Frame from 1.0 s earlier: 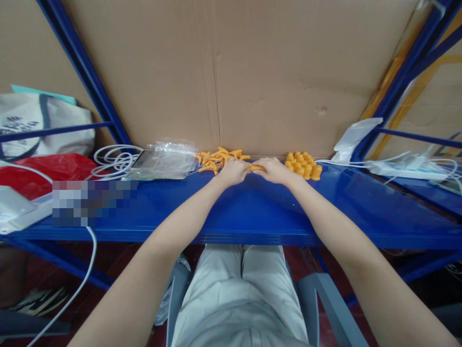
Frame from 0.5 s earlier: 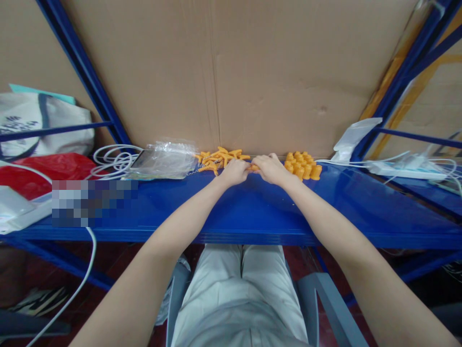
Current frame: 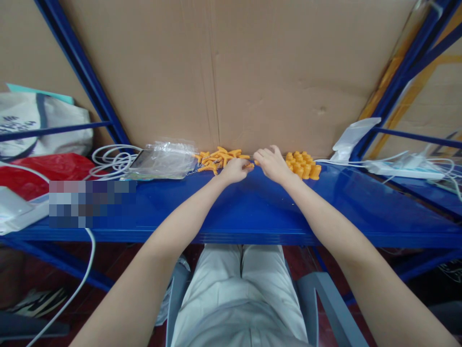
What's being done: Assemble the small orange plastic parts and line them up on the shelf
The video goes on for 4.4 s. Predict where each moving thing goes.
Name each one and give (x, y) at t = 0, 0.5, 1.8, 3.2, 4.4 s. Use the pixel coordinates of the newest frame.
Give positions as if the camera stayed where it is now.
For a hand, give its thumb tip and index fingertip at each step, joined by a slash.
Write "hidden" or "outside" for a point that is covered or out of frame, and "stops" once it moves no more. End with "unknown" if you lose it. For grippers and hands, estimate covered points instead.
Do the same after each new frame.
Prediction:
orange flared plastic sleeve: (261, 164) (275, 155) (268, 170) stops
left hand: (250, 169)/(250, 171) (236, 158)/(239, 157) (238, 168)/(239, 172) (240, 176)/(246, 177) (245, 178)/(249, 178)
right hand: (261, 160)/(253, 161) (271, 155)/(270, 153) (270, 159)/(267, 156) (270, 165)/(266, 165) (267, 166)/(264, 166)

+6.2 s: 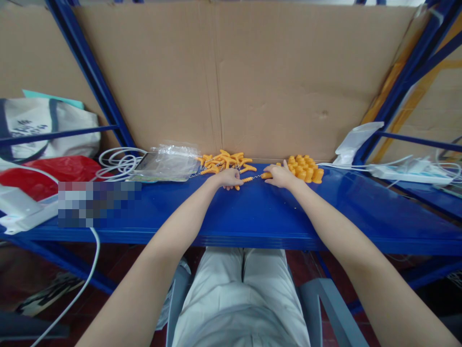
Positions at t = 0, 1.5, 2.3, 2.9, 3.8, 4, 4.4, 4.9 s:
orange T-handle corkscrew: (244, 180) (246, 180) (245, 171) stops
orange flared plastic sleeve: (266, 175) (260, 177) (261, 171) stops
left hand: (242, 184)/(239, 185) (242, 183)/(241, 181) (240, 176)/(241, 169) (240, 175)/(241, 167) (242, 174)/(240, 167) stops
right hand: (266, 179)/(261, 173) (262, 178)/(254, 176) (264, 175)/(258, 166) (261, 166)/(262, 172) (261, 172)/(261, 168) stops

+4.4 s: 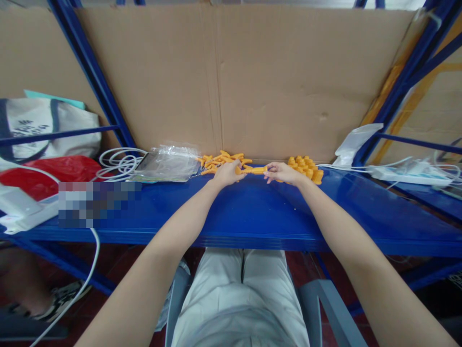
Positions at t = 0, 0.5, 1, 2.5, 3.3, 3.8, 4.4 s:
orange T-handle corkscrew: (245, 171) (245, 170) (257, 159) (265, 164) stops
orange flared plastic sleeve: (260, 171) (260, 170) (271, 159) (269, 169) stops
orange T-handle corkscrew: hidden hidden (248, 169) (249, 179) stops
left hand: (244, 174)/(240, 168) (244, 174)/(241, 166) (243, 178)/(244, 174) (246, 181)/(252, 181) (245, 181)/(253, 177) (243, 181)/(247, 179) (242, 179)/(243, 177)
right hand: (261, 174)/(264, 171) (262, 173)/(264, 169) (272, 164)/(271, 156) (268, 170)/(262, 170) (270, 167)/(268, 162) (271, 168)/(270, 162) (275, 171)/(265, 173)

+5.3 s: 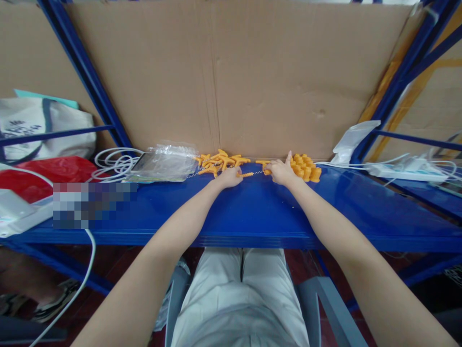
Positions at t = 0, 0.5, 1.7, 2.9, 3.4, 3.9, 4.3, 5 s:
orange T-handle corkscrew: (246, 175) (247, 175) (245, 170) (243, 168) stops
orange flared plastic sleeve: (268, 173) (262, 172) (261, 171) (261, 168) stops
left hand: (239, 177)/(240, 175) (242, 177)/(244, 176) (240, 173)/(242, 166) (239, 172)/(240, 164) stops
right hand: (273, 171)/(263, 172) (263, 174)/(255, 172) (254, 173)/(256, 168) (259, 158)/(262, 169) (260, 163)/(263, 167) (258, 167)/(260, 164) (259, 157)/(265, 173) (255, 168)/(262, 169)

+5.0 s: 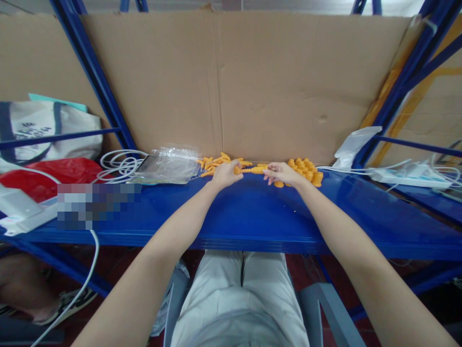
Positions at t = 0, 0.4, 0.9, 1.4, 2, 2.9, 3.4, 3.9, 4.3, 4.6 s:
orange T-handle corkscrew: (244, 171) (246, 170) (246, 169) (245, 170) (242, 169) (249, 164) (259, 164) stops
orange flared plastic sleeve: (260, 171) (262, 170) (263, 170) (259, 175) (254, 179) (260, 167) (262, 169) stops
left hand: (239, 175)/(239, 168) (240, 173)/(240, 165) (241, 173)/(242, 165) (240, 171)/(244, 165) (234, 168)/(242, 159) (236, 170)/(244, 165) (239, 180)/(240, 177) (241, 177)/(242, 180) (238, 179)/(246, 177) (248, 185)/(248, 182)
right hand: (257, 172)/(264, 173) (260, 163)/(267, 177) (263, 160)/(266, 176) (256, 182)/(245, 179) (252, 186)/(245, 183) (258, 172)/(254, 170) (263, 170)/(261, 171) (277, 168)/(276, 170) (267, 183)/(265, 176) (266, 188)/(267, 183)

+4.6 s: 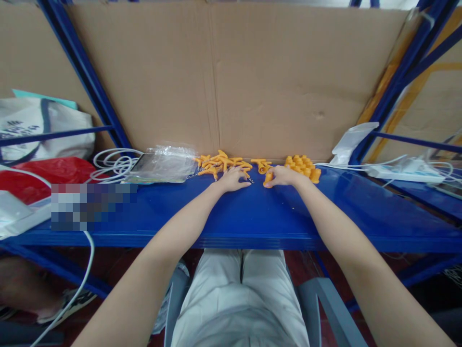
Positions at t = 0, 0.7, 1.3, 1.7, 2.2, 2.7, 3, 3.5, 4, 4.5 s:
orange flared plastic sleeve: (269, 178) (264, 180) (262, 176) (261, 175) (262, 172) (259, 176) stops
left hand: (247, 183)/(247, 180) (250, 182)/(249, 180) (243, 182)/(232, 182) (242, 181)/(233, 182) (241, 179)/(235, 179) (242, 179)/(238, 177) (240, 176)/(239, 171) stops
right hand: (264, 185)/(265, 180) (268, 184)/(263, 178) (265, 178)/(263, 173) (264, 178)/(260, 172) (267, 175)/(263, 169) (262, 178)/(258, 173) (259, 177)/(254, 172) (260, 172)/(261, 172) stops

